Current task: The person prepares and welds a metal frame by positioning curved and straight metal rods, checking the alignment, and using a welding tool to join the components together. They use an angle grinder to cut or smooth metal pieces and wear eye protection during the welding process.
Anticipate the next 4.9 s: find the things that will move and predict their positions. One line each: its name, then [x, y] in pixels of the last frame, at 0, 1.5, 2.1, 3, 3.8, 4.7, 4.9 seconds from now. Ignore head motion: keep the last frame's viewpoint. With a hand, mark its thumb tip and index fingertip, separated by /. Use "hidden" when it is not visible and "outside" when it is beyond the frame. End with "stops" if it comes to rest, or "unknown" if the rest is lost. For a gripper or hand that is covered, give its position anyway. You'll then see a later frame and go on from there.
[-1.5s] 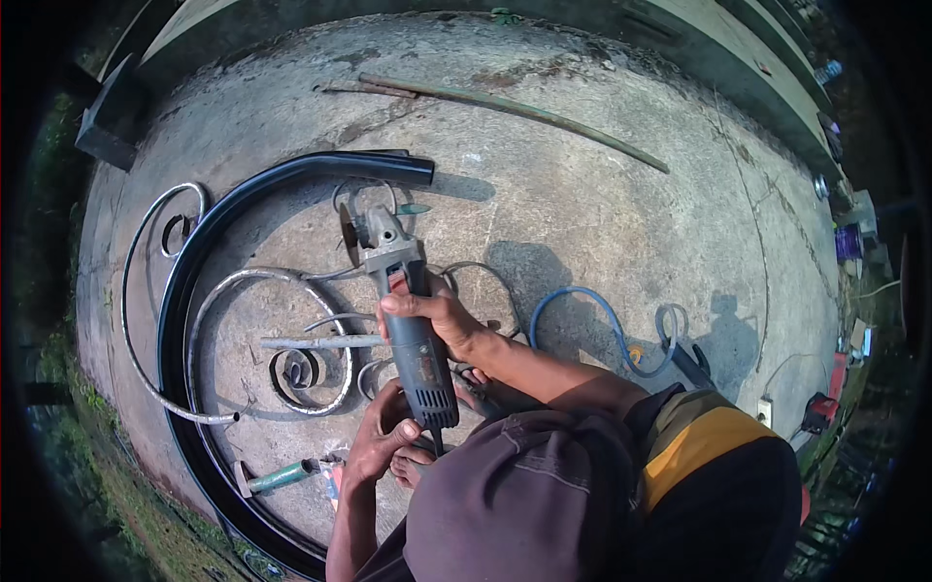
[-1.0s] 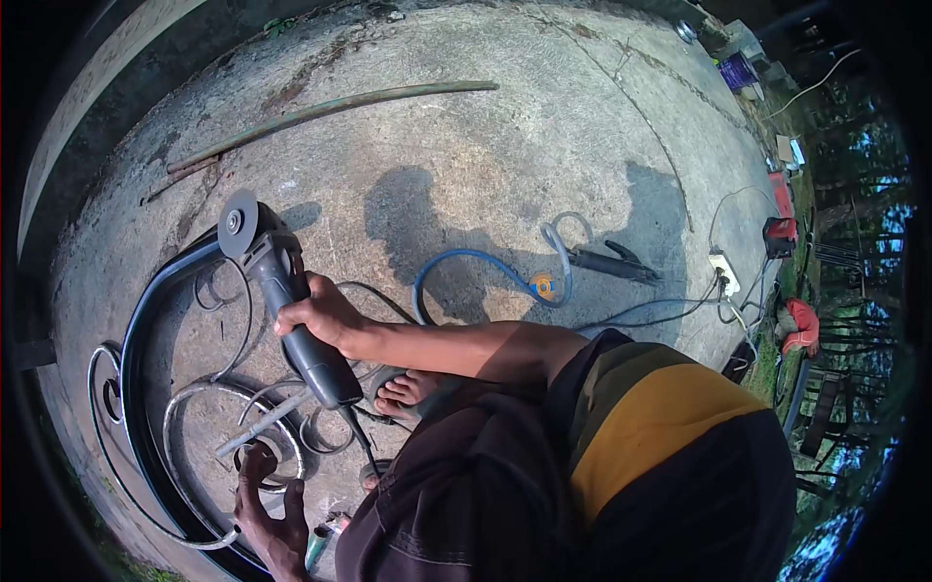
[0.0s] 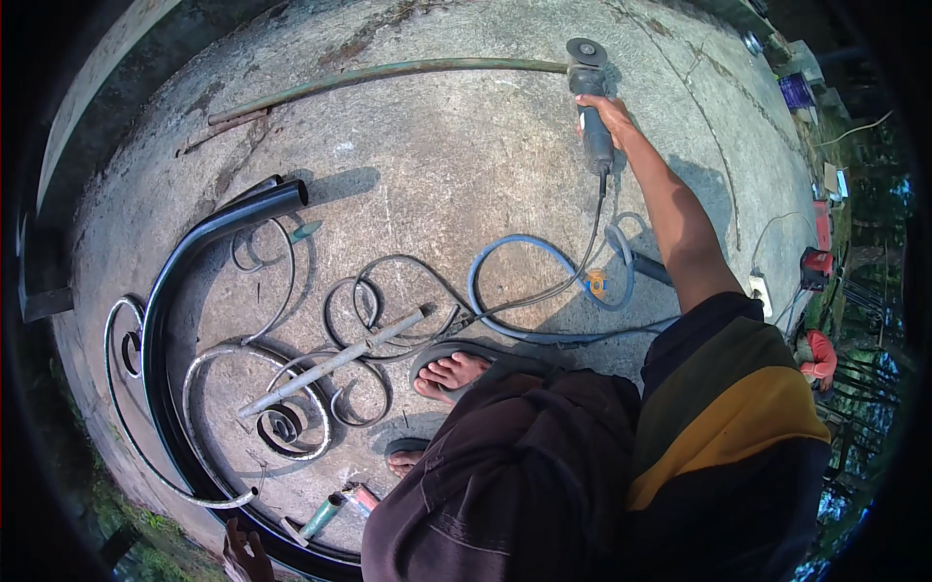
welding electrode holder: [642, 263] [644, 283] [249, 348] [326, 279] [321, 237] stops
left hand: [253, 532]/[233, 518] [281, 449]/[264, 427] [350, 461]/[322, 446] [336, 452]/[326, 441] [340, 450]/[325, 441] [349, 461]/[331, 450] [350, 463]/[332, 454]
right hand: [576, 97]/[583, 106] [679, 247]/[675, 248] [421, 286]/[398, 284] [459, 241]/[419, 193] [459, 212]/[398, 181] [457, 205]/[395, 184] [463, 205]/[399, 181]

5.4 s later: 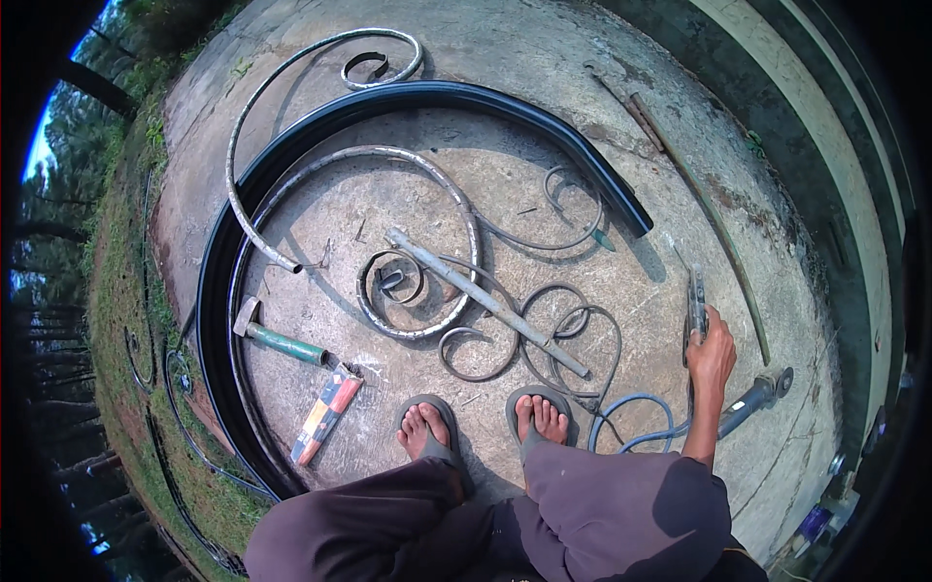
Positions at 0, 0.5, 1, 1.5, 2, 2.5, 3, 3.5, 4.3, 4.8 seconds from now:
left hand: [295, 490]/[270, 496] [332, 526]/[318, 533] [466, 579]/[461, 556] outside outside outside outside outside outside outside
right hand: [697, 334]/[711, 303] [338, 368]/[304, 353] [370, 481]/[351, 490] [422, 460]/[408, 465] [509, 546]/[511, 544] [525, 538]/[532, 545] [523, 532]/[529, 541] [488, 528]/[491, 521] [361, 576]/[350, 579] outside

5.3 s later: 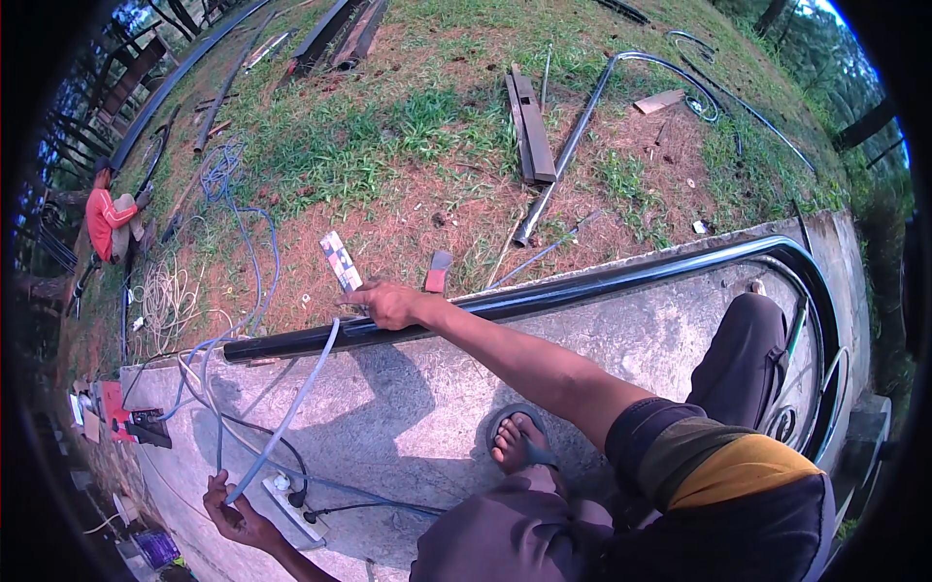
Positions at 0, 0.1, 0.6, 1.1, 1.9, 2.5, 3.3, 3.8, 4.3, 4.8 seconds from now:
blue-grey ground cable with clamp: [299, 400] [294, 400] [374, 358] [546, 209] [858, 185] [896, 242] [863, 328] [855, 307] [841, 324] [825, 314]
left hand: [229, 489]/[230, 494] [227, 501]/[229, 506] [266, 412]/[300, 409] [482, 240]/[482, 233] unknown
right hand: [371, 319]/[339, 300] [356, 330]/[328, 311] [378, 426]/[367, 422] [485, 455]/[455, 445] [857, 273]/[857, 254] [843, 240]/[840, 239] [853, 340]/[844, 334] [823, 350]/[821, 363] [836, 420]/[838, 423] [791, 444]/[802, 438]

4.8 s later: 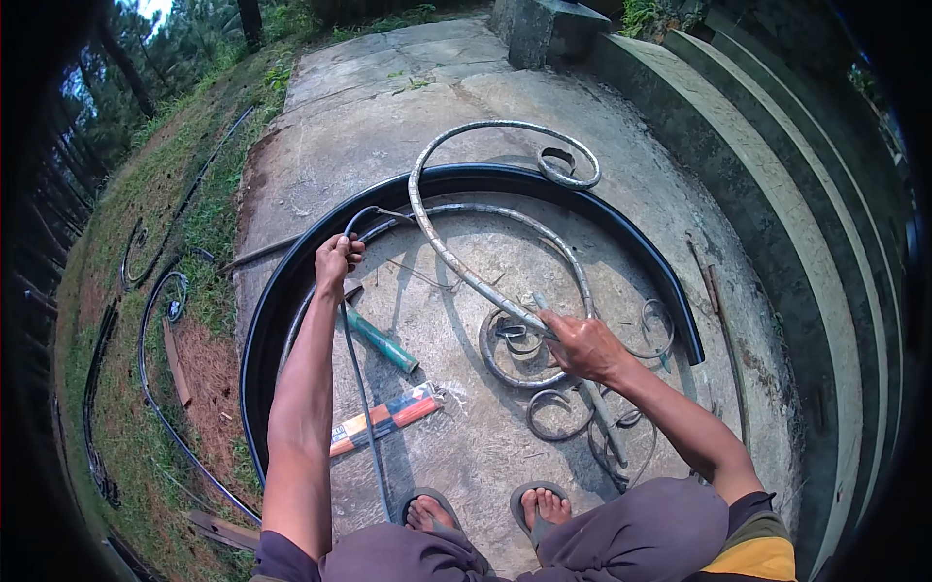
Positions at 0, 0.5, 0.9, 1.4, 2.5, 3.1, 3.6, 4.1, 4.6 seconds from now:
blue-grey ground cable with clamp: [347, 237] [356, 232] [383, 243] [391, 238] [400, 276] [362, 277] [347, 275] [388, 313] [388, 313]
straight grey metal pipe: [594, 396] [594, 396] [594, 396] [594, 396] [594, 396] [594, 396] [594, 396] [594, 396] [629, 372]
left hand: [347, 234]/[358, 234] [352, 236]/[359, 233] [378, 255]/[382, 233] [393, 249]/[388, 228] [389, 284]/[373, 259] [364, 285]/[358, 274] [347, 283]/[332, 268] [408, 340]/[407, 309] [480, 410]/[492, 386]
right hand: [553, 342]/[547, 311] [549, 347]/[541, 313] [530, 347]/[528, 321] [496, 332]/[497, 310] [459, 281]/[458, 255] [472, 270]/[478, 246] [480, 278]/[494, 241] [620, 377]/[636, 354] [618, 409]/[626, 394]

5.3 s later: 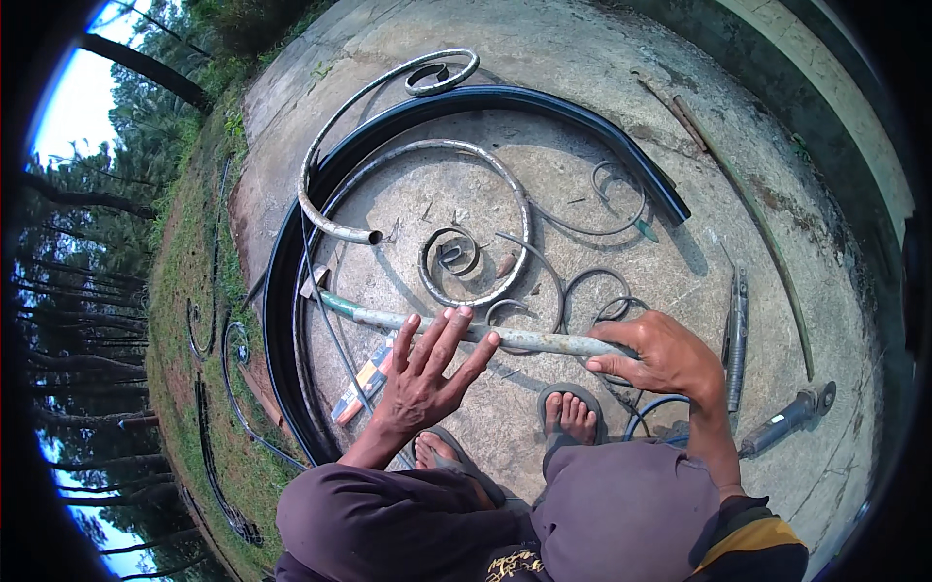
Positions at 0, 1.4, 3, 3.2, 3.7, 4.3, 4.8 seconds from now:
straight grey metal pipe: [495, 336] [392, 271] [385, 252] [376, 249] [388, 246] [399, 244] [397, 245]
left hand: [470, 363]/[490, 330] [533, 287]/[515, 263] [376, 247]/[396, 245] [374, 243]/[399, 230] stops
right hand: [591, 367]/[593, 345] [654, 351]/[663, 322] [653, 319]/[660, 290] [654, 319]/[661, 291] [654, 321]/[661, 291] [650, 320]/[656, 286] [651, 328]/[660, 295]

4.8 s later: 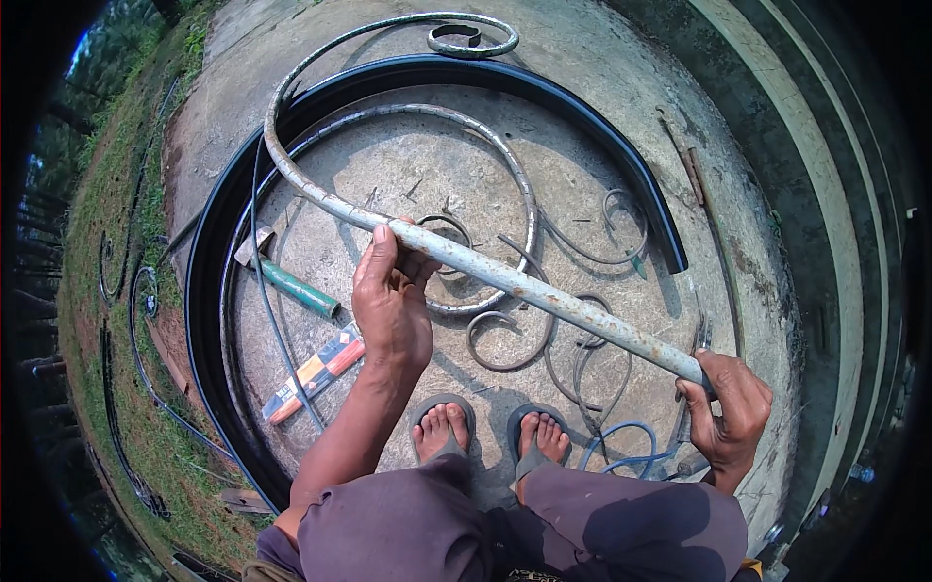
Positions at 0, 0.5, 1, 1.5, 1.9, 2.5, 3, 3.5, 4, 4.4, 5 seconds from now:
welding electrode holder: [689, 400] [689, 400] [689, 400] [689, 400] [689, 400] [696, 382] [871, 410] [491, 257] [466, 258] [461, 259] [468, 254]
curved metal pipe with scroll end: [310, 57] [310, 57] [310, 57] [310, 57] [368, 31] [314, 56] [301, 64] [273, 83] [270, 92] stops
straight grey metal pipe: [549, 297] [549, 296] [546, 296] [563, 311] [594, 327] [571, 303] [572, 308] [540, 302] stops
left hand: [371, 232]/[409, 221] [372, 232]/[409, 221] [378, 238]/[417, 223] [460, 263]/[495, 258] [423, 256]/[460, 245] [455, 254]/[488, 251] [473, 260]/[501, 260] [473, 262]/[506, 268] [478, 264]/[508, 265] [481, 270]/[506, 265] [473, 268]/[505, 268]

